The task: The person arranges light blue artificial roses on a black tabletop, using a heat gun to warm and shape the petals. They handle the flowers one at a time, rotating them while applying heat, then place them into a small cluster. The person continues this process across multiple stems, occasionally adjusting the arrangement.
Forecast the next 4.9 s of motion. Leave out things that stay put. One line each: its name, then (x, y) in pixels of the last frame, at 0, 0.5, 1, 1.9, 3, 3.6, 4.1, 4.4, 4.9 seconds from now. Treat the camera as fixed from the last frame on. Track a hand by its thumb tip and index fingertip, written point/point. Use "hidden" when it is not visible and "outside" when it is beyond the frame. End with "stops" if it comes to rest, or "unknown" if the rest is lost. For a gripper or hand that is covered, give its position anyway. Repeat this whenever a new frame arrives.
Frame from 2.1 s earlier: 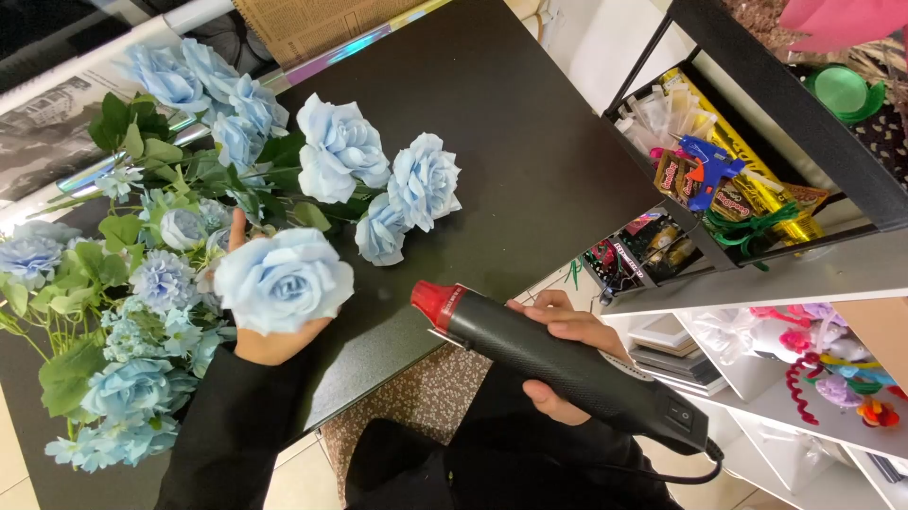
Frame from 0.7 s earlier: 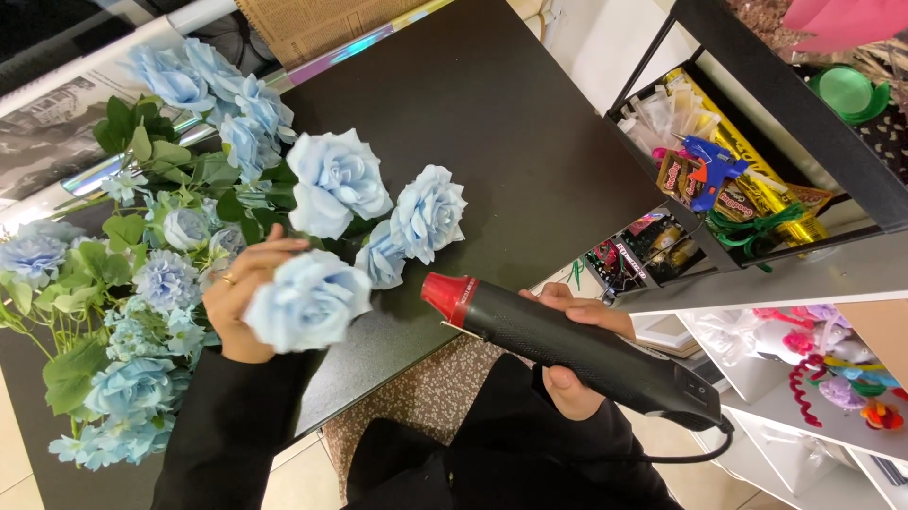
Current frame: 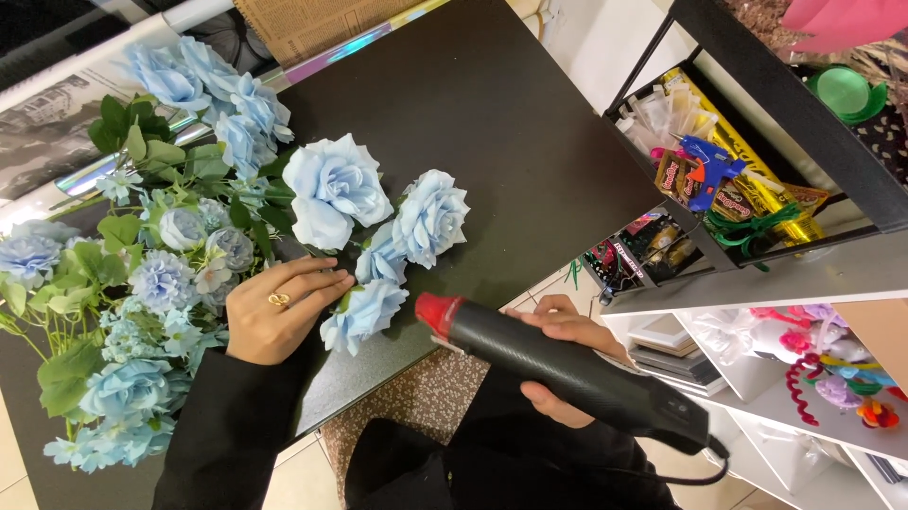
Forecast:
black heat gun with red nozzle: (563, 368) (636, 356) (650, 353) (675, 344) (574, 385) (574, 375) (564, 376) (550, 396) (552, 383)
light blue artificial rose bunch: (355, 234) (358, 247) (329, 198) (375, 264) (368, 260) (376, 253) stops
left hand: (348, 285)/(349, 283) (316, 282)/(314, 281) (286, 240)/(291, 208) (397, 208)/(401, 172) (332, 246)/(333, 224) (352, 267)/(361, 233) (333, 254)/(356, 247) (333, 255)/(343, 262) (356, 252)/(344, 272)
right hand: (531, 387)/(551, 332) (621, 368)/(635, 320) (638, 366)/(648, 319) (675, 354)/(681, 308) (540, 421)/(569, 353) (543, 402)/(570, 341) (531, 410)/(558, 344) (506, 430)/(537, 362) (512, 418)/(547, 352)

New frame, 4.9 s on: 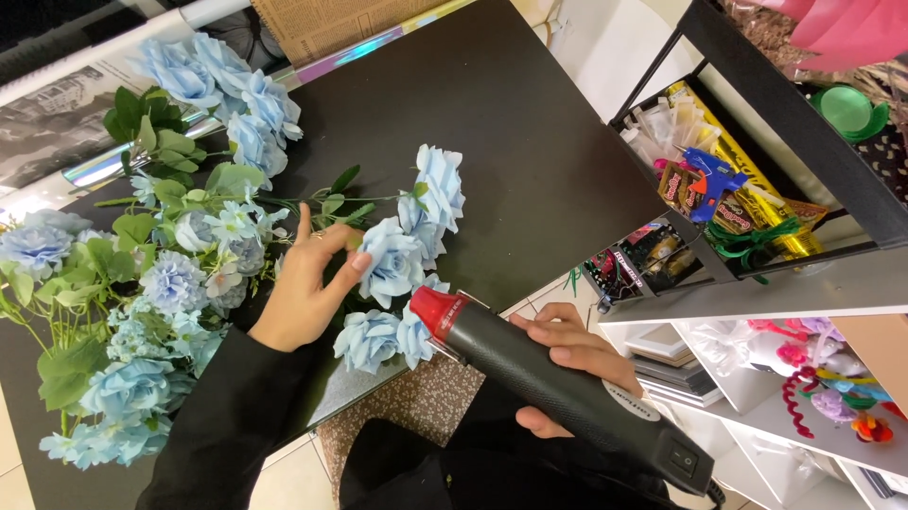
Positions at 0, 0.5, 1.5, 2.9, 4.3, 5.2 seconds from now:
black heat gun with red nozzle: (559, 387) (585, 376) (538, 406) (602, 413) (621, 418) (608, 419)
left hand: (366, 251)/(352, 271) (358, 294)/(359, 283) (334, 290)/(342, 284) (340, 277)/(344, 279) (361, 306)/(369, 293) (339, 274)/(336, 271)
right hand: (518, 420)/(555, 355) (552, 404)/(585, 341) (478, 432)/(516, 367) (548, 437)/(587, 371) (583, 441)/(617, 383) (561, 443)/(594, 379)

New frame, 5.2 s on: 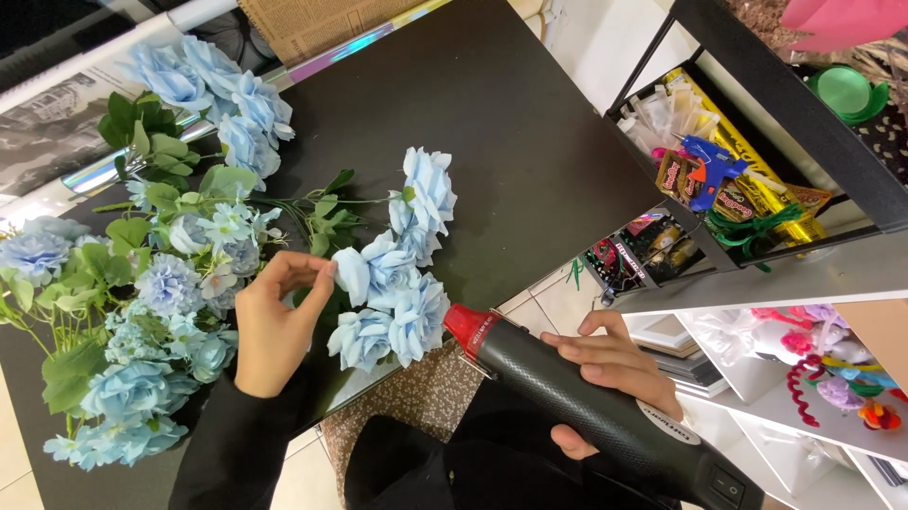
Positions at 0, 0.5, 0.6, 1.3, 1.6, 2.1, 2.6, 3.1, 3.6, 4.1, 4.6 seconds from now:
black heat gun with red nozzle: (599, 411) (585, 412) (576, 412) (601, 400) (582, 378) (575, 361) (555, 362) (555, 390) (551, 380) (558, 379) (539, 374)
light blue artificial rose bunch: (379, 259) (382, 257) (383, 257) (376, 254) (367, 249) (369, 261) (364, 265) (362, 266) (364, 266) (359, 273) (358, 272)
left hand: (330, 273)/(328, 269) (365, 298)/(355, 286) (372, 299)/(358, 282) (349, 259)/(350, 246) (326, 239)/(326, 242) (336, 260)/(331, 252) (335, 276)/(338, 271) (333, 272)/(332, 266) (339, 275)/(341, 271) (325, 272)/(333, 280) (327, 271)/(335, 277)
right hand: (552, 436)/(583, 372) (531, 443)/(563, 374) (518, 442)/(552, 375) (557, 426)/(588, 359) (530, 409)/(568, 341) (538, 395)/(570, 325) (512, 395)/(540, 325) (503, 428)/(539, 351) (496, 415)/(535, 339) (512, 411)/(545, 342) (489, 405)/(517, 334)

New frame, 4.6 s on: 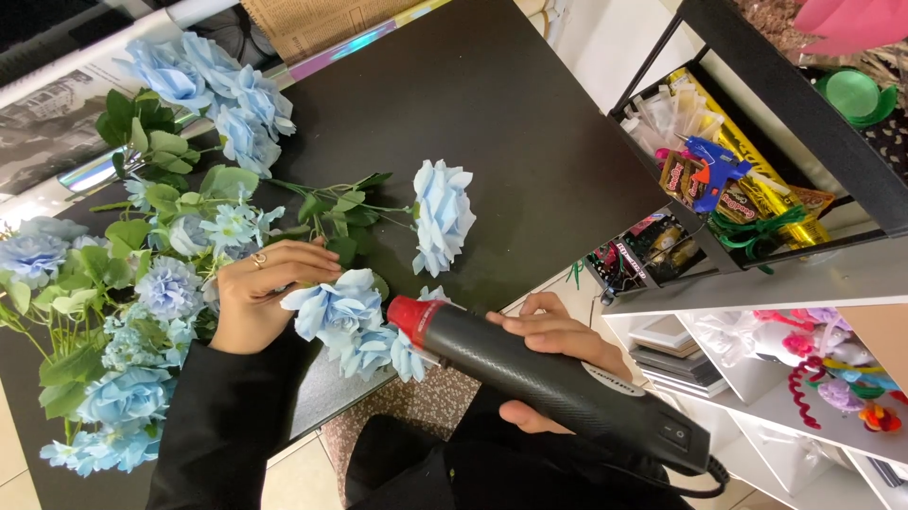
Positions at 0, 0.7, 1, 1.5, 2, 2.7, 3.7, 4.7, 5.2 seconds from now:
black heat gun with red nozzle: (548, 380) (548, 382) (554, 379) (549, 369) (564, 370) (523, 364) (524, 392) (550, 386) (521, 406)
light blue artificial rose bunch: (362, 275) (359, 272) (359, 270) (363, 268) (356, 257) (353, 255) (380, 240) (372, 257) (372, 258)
left hand: (330, 274)/(339, 279) (332, 281)/(335, 276) (329, 272)/(327, 274) (333, 275)/(333, 272) (313, 242)/(309, 245) (315, 237)/(310, 232) (340, 221)/(343, 218) (338, 256)/(346, 243) (333, 256)/(349, 251)
right hand: (497, 410)/(526, 340) (500, 414)/(528, 343) (504, 411)/(536, 343) (499, 399)/(529, 331) (518, 398)/(549, 332) (474, 398)/(512, 328) (469, 418)/(522, 362) (500, 418)/(541, 350) (460, 436)/(501, 362)

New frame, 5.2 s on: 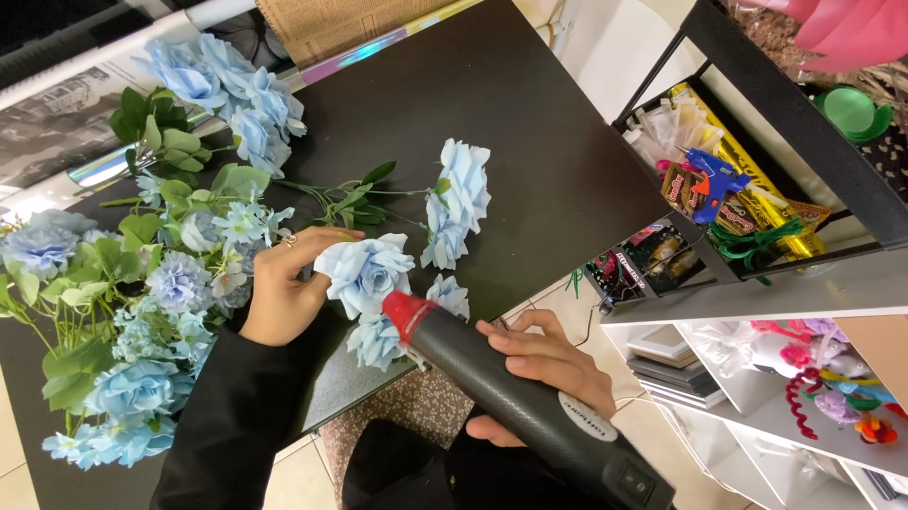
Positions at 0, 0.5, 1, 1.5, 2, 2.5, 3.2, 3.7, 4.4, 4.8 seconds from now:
black heat gun with red nozzle: (528, 404) (539, 409) (553, 410) (550, 404) (548, 402) (550, 390) (595, 383) (570, 419) (595, 404) (572, 380)
light blue artificial rose bunch: (380, 258) (381, 260) (378, 259) (380, 260) (380, 259) (380, 260) (370, 280) (367, 274) (382, 266) (384, 252)
left hand: (343, 255)/(358, 251) (332, 256)/(356, 245) (331, 254)/(353, 245) (335, 252)/(354, 244) (338, 252)/(356, 247) (344, 252)/(357, 246) (306, 281)/(305, 265) (374, 324)/(354, 327) (361, 282)/(355, 282) (358, 272)/(349, 275)
right hand: (467, 433)/(509, 360) (479, 437)/(525, 364) (493, 440)/(532, 366) (488, 433)/(532, 362) (485, 422)/(527, 357) (487, 416)/(527, 351) (556, 408)/(585, 346) (521, 453)/(544, 383) (543, 433)/(572, 370) (523, 391)/(549, 336)

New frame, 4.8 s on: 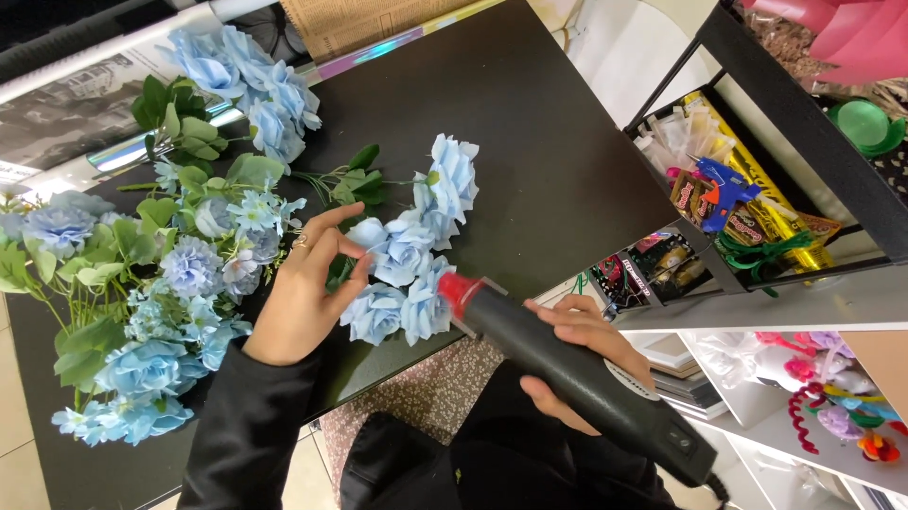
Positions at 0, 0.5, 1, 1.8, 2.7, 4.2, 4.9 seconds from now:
black heat gun with red nozzle: (576, 377) (589, 365) (606, 372) (606, 373) (604, 358) (582, 371) (593, 362)
light blue artificial rose bunch: (394, 244) (397, 243) (401, 238) (393, 238) (388, 232) (387, 220) (387, 229)
left hand: (368, 262)/(360, 265) (395, 283)/(389, 275) (386, 266)/(390, 230) (360, 235)/(371, 219) (347, 230)/(357, 219) (381, 255)/(358, 201) (384, 277)/(370, 226)
right hand: (526, 387)/(555, 333) (542, 371)/(569, 325) (562, 377)/(589, 332) (562, 381)/(589, 332) (555, 369)/(592, 317) (535, 395)/(570, 333) (548, 380)/(583, 324)

